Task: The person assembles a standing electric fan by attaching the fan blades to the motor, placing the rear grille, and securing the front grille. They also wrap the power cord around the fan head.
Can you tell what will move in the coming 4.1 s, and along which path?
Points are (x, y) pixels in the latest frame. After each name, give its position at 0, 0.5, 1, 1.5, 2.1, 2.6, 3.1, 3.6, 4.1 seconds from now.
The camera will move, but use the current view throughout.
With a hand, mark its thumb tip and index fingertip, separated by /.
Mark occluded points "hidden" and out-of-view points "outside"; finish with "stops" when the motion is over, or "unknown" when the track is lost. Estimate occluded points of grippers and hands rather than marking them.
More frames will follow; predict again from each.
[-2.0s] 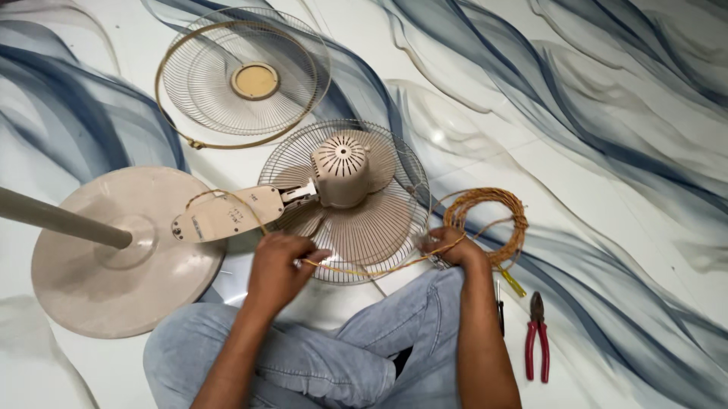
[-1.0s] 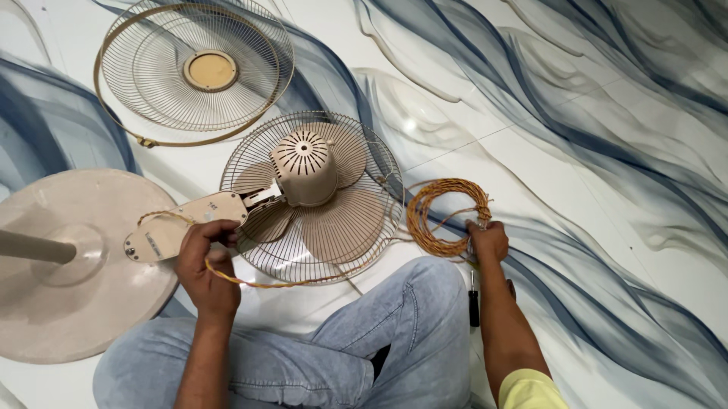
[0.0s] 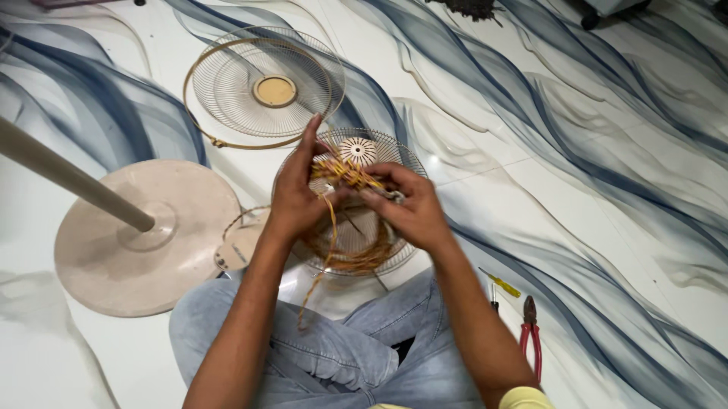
coiled orange power cord: (348, 214) (284, 144) (275, 61) (317, 72) (300, 95) (348, 109) (370, 53) (271, 83) (273, 94)
gray striped cloth: (391, 197) (385, 253) (381, 289) (363, 280) (339, 166) (361, 145) (396, 136) hidden hidden
left hand: (346, 197)/(313, 123) (232, 106)/(218, 95) (209, 25)/(189, 5) (274, 27)/(295, 24) (298, 30)/(294, 14) (246, 100)/(251, 89) (231, 123)/(240, 118) (303, 70)/(301, 82) (284, 62)/(287, 65)
right hand: (364, 195)/(363, 173) (410, 219)/(416, 190) (364, 271)/(368, 249) (346, 265)/(349, 252) (319, 170)/(343, 128) (348, 92)/(341, 94) (370, 67)/(369, 38) (284, 139)/(294, 120) (395, 223)/(411, 194)

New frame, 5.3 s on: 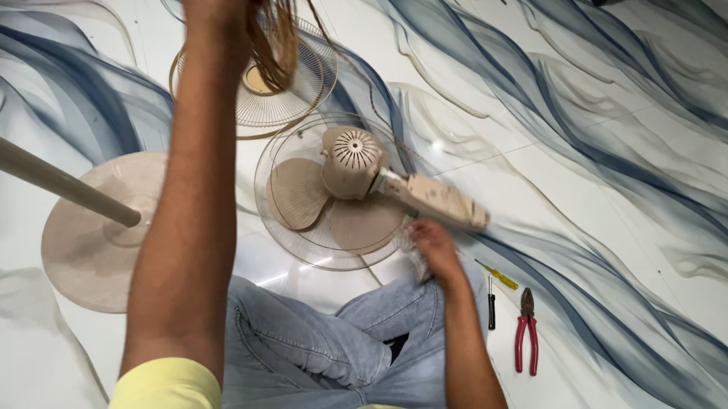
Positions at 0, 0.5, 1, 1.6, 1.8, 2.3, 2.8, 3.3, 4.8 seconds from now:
beige fan head with blades and rear grille: (346, 184) (349, 187) (353, 178) (353, 183) (350, 187) (342, 176) (339, 185) (349, 178) (358, 169)
coiled orange power cord: hidden hidden hidden hidden outside (513, 183) (530, 204) (485, 197) (485, 197)
gray striped cloth: (414, 252) (436, 238) (441, 217) (436, 215) (461, 200) (505, 200) (510, 233) (486, 192) (299, 169)
right hand: (408, 235)/(407, 227) (431, 224)/(443, 205) (445, 200)/(456, 191) (441, 192)/(445, 193) (478, 190)/(471, 188) (536, 206)/(515, 187) (536, 225)/(521, 216) (473, 199)/(491, 186) (318, 182)/(301, 162)

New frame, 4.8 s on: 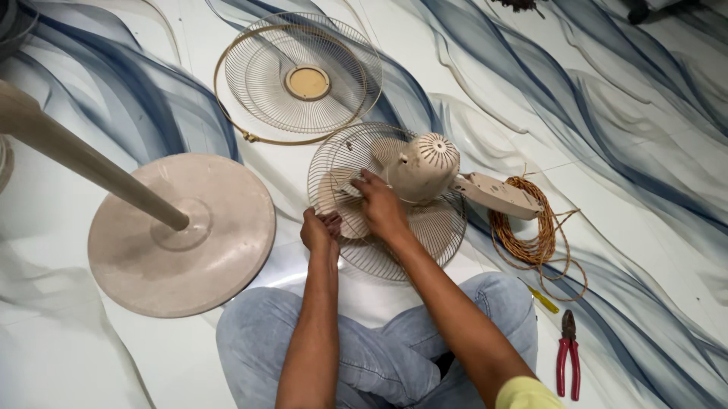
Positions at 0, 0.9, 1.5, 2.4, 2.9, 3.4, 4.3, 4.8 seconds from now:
beige fan head with blades and rear grille: (404, 187) (413, 178) (445, 186) (446, 181) (450, 184) (453, 181) stops
gray striped cloth: (351, 186) (332, 189) (415, 172) (425, 148) (463, 205) (486, 192) (430, 149) (458, 194)
left hand: (310, 205)/(325, 212) (281, 192)/(338, 183) (365, 186)/(382, 181) (387, 195)/(388, 178) (385, 195)/(389, 180) (387, 196)/(390, 180) (406, 201)/(405, 180) (401, 205)/(402, 183)
right hand: (370, 201)/(354, 180) (334, 221)/(326, 209) (426, 192)/(415, 169) (432, 161)/(420, 162) (482, 218)/(469, 204) (488, 197)/(493, 185) (441, 157)/(443, 155) (479, 209)/(469, 196)

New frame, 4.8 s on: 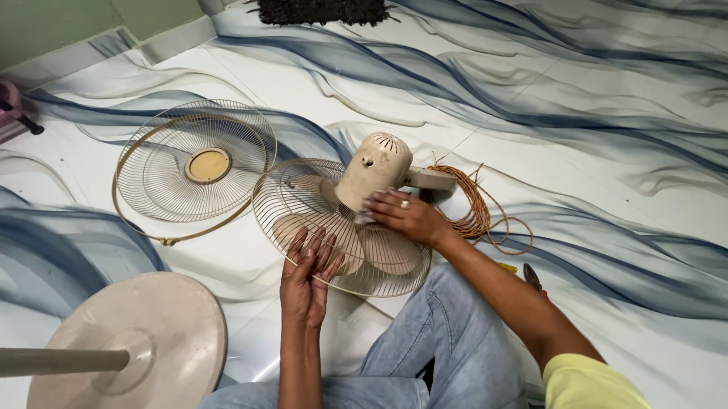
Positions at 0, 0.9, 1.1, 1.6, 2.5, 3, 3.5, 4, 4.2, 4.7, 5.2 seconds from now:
beige fan head with blades and rear grille: (353, 204) (346, 227) (337, 246) (320, 292) (355, 327) (364, 311) (325, 293) (315, 272) (325, 253) (295, 218) (319, 223)
gray striped cloth: (366, 215) (366, 144) (368, 175) (351, 235) (321, 289) (400, 268) (411, 270) (401, 217) (423, 180) (404, 266) (432, 258)
left hand: (309, 251)/(306, 229) (301, 286)/(297, 257) (308, 320)/(293, 290) (319, 381)/(283, 344) outside/(389, 355) (381, 406)/(391, 355) (305, 360)/(324, 304) (243, 343)/(213, 289) (238, 313)/(245, 296) (220, 296)/(240, 291) (300, 327)/(298, 308)
right hand: (391, 220)/(376, 212) (383, 148)/(376, 153) (371, 174)/(366, 180) (357, 244)/(346, 218) (363, 312)/(345, 326) (404, 254)/(396, 261) (410, 261)/(382, 246) (405, 211)/(377, 199) (410, 192)/(421, 170) (385, 232)/(386, 233) (422, 222)/(422, 214)

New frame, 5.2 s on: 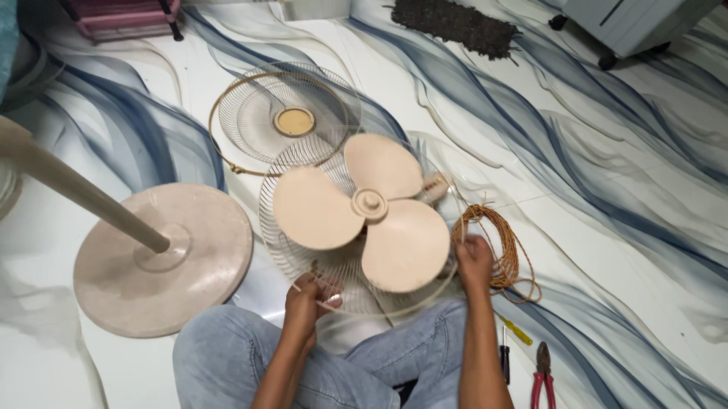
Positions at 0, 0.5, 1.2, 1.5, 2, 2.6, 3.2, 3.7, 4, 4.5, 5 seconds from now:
beige fan head with blades and rear grille: (366, 208) (367, 242) (367, 251) (364, 248) (363, 247) (360, 255) stops
gray striped cloth: (455, 284) (421, 366) (414, 343) (421, 298) (364, 274) (360, 357) (363, 178) (433, 259) (334, 204) (259, 276) (372, 341)
left hand: (315, 288)/(318, 272) (264, 278)/(250, 246) (265, 291)/(251, 249) (263, 284)/(245, 243) (312, 285)/(282, 253) (322, 278)/(337, 284) (328, 282)/(331, 271) (329, 284)/(329, 272) (330, 286)/(325, 271) (328, 301)/(320, 267) (281, 279)/(312, 262)
right hand: (459, 246)/(462, 240) (420, 343)/(433, 344) (435, 315)/(439, 290) (446, 276)/(446, 258) (371, 307)/(366, 278) (392, 364)/(377, 358) (379, 204)/(361, 184) (437, 266)/(428, 257) (361, 216)/(346, 196) (273, 286)/(251, 269) (373, 319)/(360, 316)

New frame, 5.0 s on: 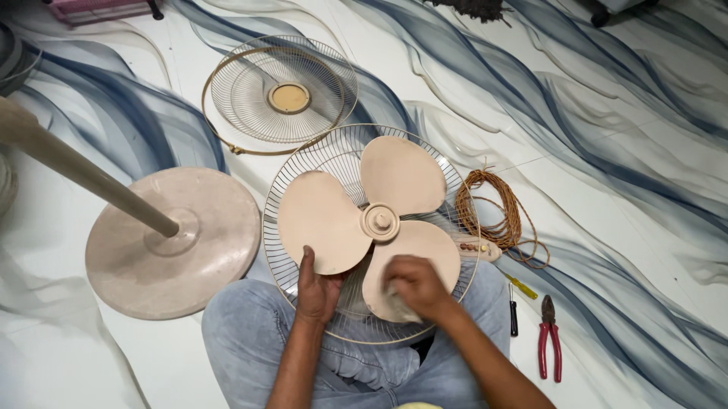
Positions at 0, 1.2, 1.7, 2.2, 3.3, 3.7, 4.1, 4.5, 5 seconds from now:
beige fan head with blades and rear grille: (380, 224) (389, 235) (395, 248) (396, 244) (389, 224) (389, 221) (388, 221) (387, 228) (389, 235)
gray striped cloth: (398, 300) (451, 265) (457, 273) (459, 272) (448, 262) (448, 258) (450, 260) (448, 267) (488, 276)
wire front grille with yellow center: (289, 97) (289, 97) (287, 100) (286, 99) (288, 140) (285, 139) (276, 113) outside (459, 154)
thin golden grille clamp ring: (274, 100) (274, 100) (273, 99) (272, 98) (288, 175) stops
left hand: (305, 248)/(332, 232) (279, 155)/(282, 138) (278, 152)/(283, 151) (264, 167)/(259, 150) (297, 213)/(293, 217) (262, 188)/(261, 200) (236, 173)/(233, 164) (219, 96)/(208, 72) (364, 214)/(365, 190)
right hand: (398, 280)/(385, 278) (451, 266)/(459, 247) (454, 267)/(460, 248) (455, 264)/(460, 247) (445, 265)/(454, 248) (442, 263)/(451, 246) (445, 264)/(454, 246) (445, 272)/(454, 251) (511, 263)/(494, 242)

